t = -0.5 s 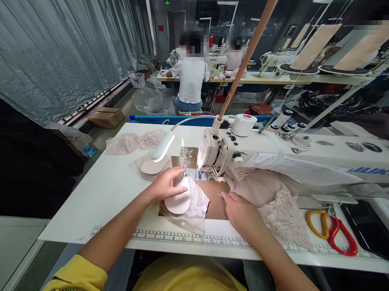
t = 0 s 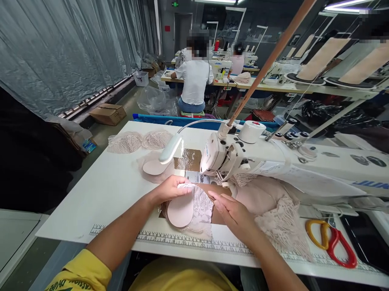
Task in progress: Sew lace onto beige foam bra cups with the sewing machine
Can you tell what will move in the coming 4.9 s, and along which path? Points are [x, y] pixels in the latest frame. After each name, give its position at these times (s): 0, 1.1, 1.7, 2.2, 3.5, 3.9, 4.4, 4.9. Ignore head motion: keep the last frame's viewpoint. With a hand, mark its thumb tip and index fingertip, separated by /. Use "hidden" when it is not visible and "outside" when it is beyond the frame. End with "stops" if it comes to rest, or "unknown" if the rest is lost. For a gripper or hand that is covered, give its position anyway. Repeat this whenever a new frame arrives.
beige foam bra cup with lace: [187, 209] [187, 221] [187, 226] [188, 225] [187, 218] [187, 218] [190, 223] [190, 222]
metal thread snips: [212, 198] [205, 197] [202, 197] [203, 197] [208, 196] [207, 192] [202, 198] [206, 196]
left hand: [193, 191]/[192, 191] [195, 199]/[186, 204] [198, 204]/[180, 200] [197, 196]/[188, 203] [189, 193]/[186, 194] [195, 193]/[192, 195] [199, 200]/[189, 205] [196, 195]/[195, 196]
right hand: [217, 202]/[208, 192] [199, 199]/[194, 196] [196, 198]/[193, 197] [197, 201]/[196, 193] [200, 202]/[202, 201] [202, 195]/[199, 191] [196, 200]/[192, 197] [199, 199]/[198, 191]

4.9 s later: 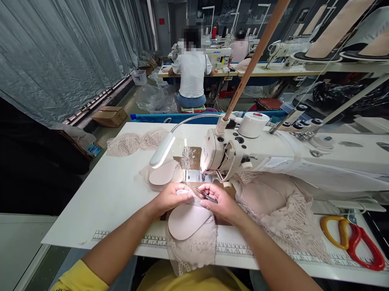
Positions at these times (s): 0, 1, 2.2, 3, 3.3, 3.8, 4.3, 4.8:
beige foam bra cup with lace: [190, 226] [188, 225] [189, 225] [218, 240] [215, 237] stops
beige foam bra cup with lace: [162, 175] [162, 175] [162, 175] [164, 198] [163, 204] [164, 213] [167, 215] [167, 215]
metal thread snips: [207, 196] [205, 200] [206, 199] [220, 209] [197, 188] [199, 190] [198, 193] [197, 194]
left hand: [196, 196]/[195, 197] [199, 201]/[198, 200] [190, 198]/[186, 204] [179, 176]/[176, 180] [179, 178]/[175, 186] [191, 198]/[188, 197] [191, 196]/[190, 201] [192, 199]/[187, 205]
right hand: [199, 200]/[198, 192] [199, 201]/[195, 197] [200, 203]/[197, 194] [216, 211]/[213, 214] [189, 192]/[190, 190] [190, 192]/[191, 194] [196, 195]/[193, 193] [192, 195]/[190, 197]

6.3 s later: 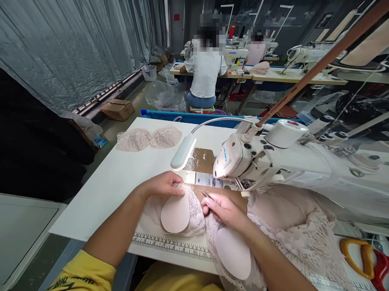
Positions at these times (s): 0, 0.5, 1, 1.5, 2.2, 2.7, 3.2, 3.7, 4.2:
beige foam bra cup with lace: [234, 254] [234, 254] [234, 254] [234, 254] [234, 254] [234, 254] [232, 252] [220, 248] [153, 223]
beige foam bra cup with lace: [178, 213] [185, 219] [187, 220] [188, 226] [190, 222] [191, 225] [188, 223] [180, 203] [128, 175]
metal thread snips: [208, 196] [209, 194] [209, 199] [206, 197] [208, 197] [208, 198] [241, 214] [248, 224] [180, 193]
left hand: [185, 195]/[179, 196] [200, 200]/[201, 200] [204, 201]/[200, 203] [203, 202]/[198, 205] [203, 200]/[199, 203] [204, 204]/[198, 206] [187, 170]/[193, 187] [178, 197]/[171, 199] [125, 166]/[126, 167]
right hand: [203, 201]/[205, 211] [204, 195]/[200, 190] [202, 199]/[199, 196] [200, 201]/[198, 193] [207, 200]/[203, 196] [205, 200]/[204, 200] [230, 216]/[230, 209] [236, 220]/[238, 228] [170, 196]/[170, 203]

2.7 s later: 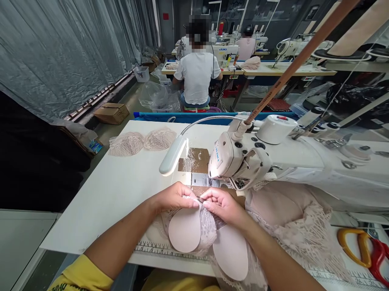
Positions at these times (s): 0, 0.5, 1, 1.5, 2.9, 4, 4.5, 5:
beige foam bra cup with lace: [231, 254] [231, 253] [219, 250] [151, 229] [158, 137] stops
beige foam bra cup with lace: [187, 230] [185, 226] [176, 206] [125, 181] [126, 145] stops
metal thread snips: [204, 200] [237, 214] [244, 225] [167, 200] [356, 259] [319, 229] [326, 244] [185, 249]
beige foam bra cup with lace: hidden hidden hidden hidden [290, 223] [280, 232] [226, 224] [176, 217]
beige foam bra cup with lace: hidden hidden hidden hidden hidden outside outside [171, 274]
left hand: [199, 206]/[194, 208] [181, 173]/[189, 189] [173, 201]/[165, 204] [115, 173]/[117, 174] [222, 253]/[233, 222] outside unknown
right hand: [201, 202]/[200, 201] [227, 217]/[227, 209] [233, 221]/[235, 229] [162, 202]/[163, 210] [321, 238]/[321, 222] [306, 223]/[286, 207] [307, 239]/[288, 219] [190, 249]/[180, 237]

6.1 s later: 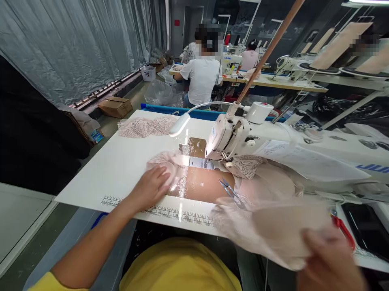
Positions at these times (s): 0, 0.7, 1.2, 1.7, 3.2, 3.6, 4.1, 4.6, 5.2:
beige foam bra cup with lace: [163, 170] [147, 161] stops
beige foam bra cup with lace: [186, 228] [209, 240] [208, 262] [201, 243] [193, 220] [192, 218] [195, 217] [174, 179] [190, 168]
left hand: [167, 184]/[170, 175] [199, 252]/[205, 235] [188, 285]/[203, 231] [196, 238]/[196, 246] [193, 226]/[198, 217] [192, 211]/[191, 212] [199, 205]/[197, 209] [171, 163]/[166, 169] [206, 179]/[203, 185]

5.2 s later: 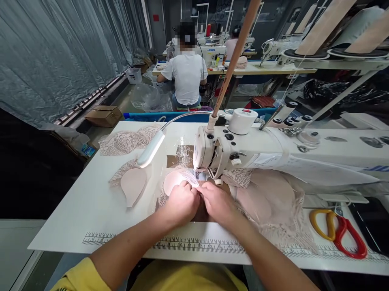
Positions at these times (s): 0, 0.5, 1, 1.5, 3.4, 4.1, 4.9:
beige foam bra cup with lace: [132, 184] [132, 184] [132, 184] [132, 184] [321, 231] [182, 231] [180, 230]
beige foam bra cup with lace: [179, 184] [181, 186] [178, 178] [178, 174] [112, 197] [102, 195] [102, 195]
left hand: [197, 195]/[195, 201] [195, 184]/[199, 180] [193, 182]/[198, 178] [192, 182]/[195, 173] [140, 207]/[138, 189] [151, 262]/[177, 221] [153, 214]/[165, 212]
right hand: [206, 193]/[197, 194] [205, 189]/[197, 182] [206, 189]/[197, 183] [206, 190]/[196, 182] [285, 252]/[251, 236] [182, 232]/[181, 231] [188, 232]/[192, 242]

